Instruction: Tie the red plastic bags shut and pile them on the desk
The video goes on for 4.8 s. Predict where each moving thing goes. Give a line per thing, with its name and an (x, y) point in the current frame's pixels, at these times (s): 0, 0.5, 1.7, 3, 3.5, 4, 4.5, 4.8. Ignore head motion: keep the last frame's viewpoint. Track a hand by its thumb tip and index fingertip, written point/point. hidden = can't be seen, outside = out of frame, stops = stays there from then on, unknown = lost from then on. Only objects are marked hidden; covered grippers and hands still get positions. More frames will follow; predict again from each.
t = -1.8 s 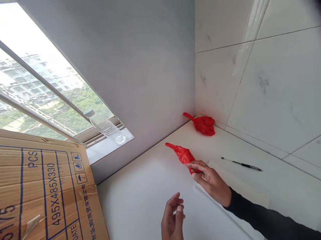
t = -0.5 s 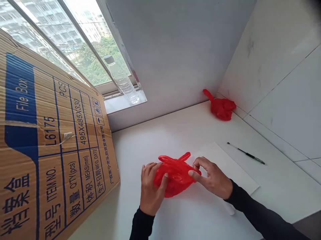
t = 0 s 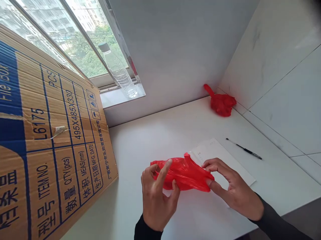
red plastic bag: (183, 175) (177, 178) (168, 182) (180, 185) (172, 191) (168, 191) (171, 192) (171, 194)
right hand: (208, 178)/(206, 178) (221, 181)/(214, 182) (180, 185)/(168, 186) (191, 163)/(190, 167) (189, 192)/(180, 190) (171, 182)/(174, 185) (183, 191)/(179, 186) (183, 195)/(181, 195)

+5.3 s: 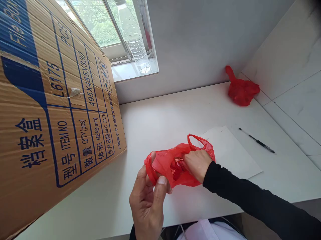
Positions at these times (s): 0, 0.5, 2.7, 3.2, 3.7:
red plastic bag: (177, 167) (178, 166) (183, 165) stops
left hand: (162, 177)/(152, 155) (167, 176)/(159, 156) (167, 188)/(165, 165) (170, 187)/(169, 166) (168, 182)/(168, 161)
right hand: (185, 160)/(189, 163) (183, 169)/(189, 168) (203, 166)/(189, 164) (190, 161)/(186, 160) (189, 158)/(190, 161)

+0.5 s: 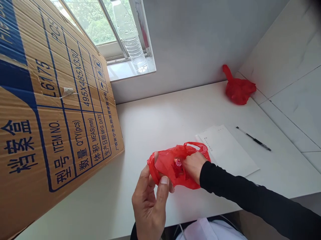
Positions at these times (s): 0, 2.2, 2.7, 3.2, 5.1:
red plastic bag: (177, 167) (182, 165) (183, 167) (183, 165) (224, 176)
left hand: (164, 178)/(157, 157) (165, 190)/(163, 167) (168, 189)/(166, 168) (165, 183)/(165, 163) (181, 180)/(197, 176)
right hand: (182, 169)/(187, 168) (202, 166)/(188, 164) (188, 161)/(184, 160) (188, 158)/(188, 161) unknown

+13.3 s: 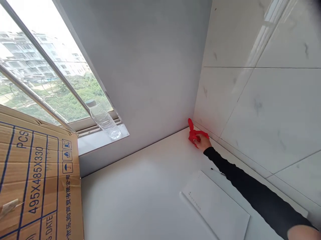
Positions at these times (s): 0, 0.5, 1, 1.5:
red plastic bag: (196, 136) (169, 223) outside outside

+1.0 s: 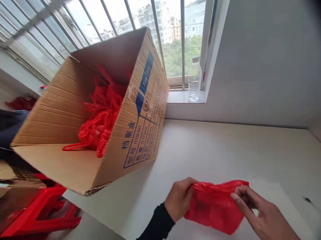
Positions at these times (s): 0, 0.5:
red plastic bag: (217, 205) (216, 197)
left hand: (193, 187)/(202, 185) (193, 176)/(197, 176)
right hand: (238, 195)/(241, 200) (236, 188)/(233, 188)

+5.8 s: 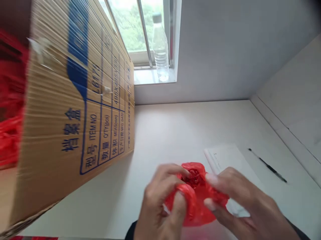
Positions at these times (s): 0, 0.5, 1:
red plastic bag: (196, 195) (194, 206) (193, 218)

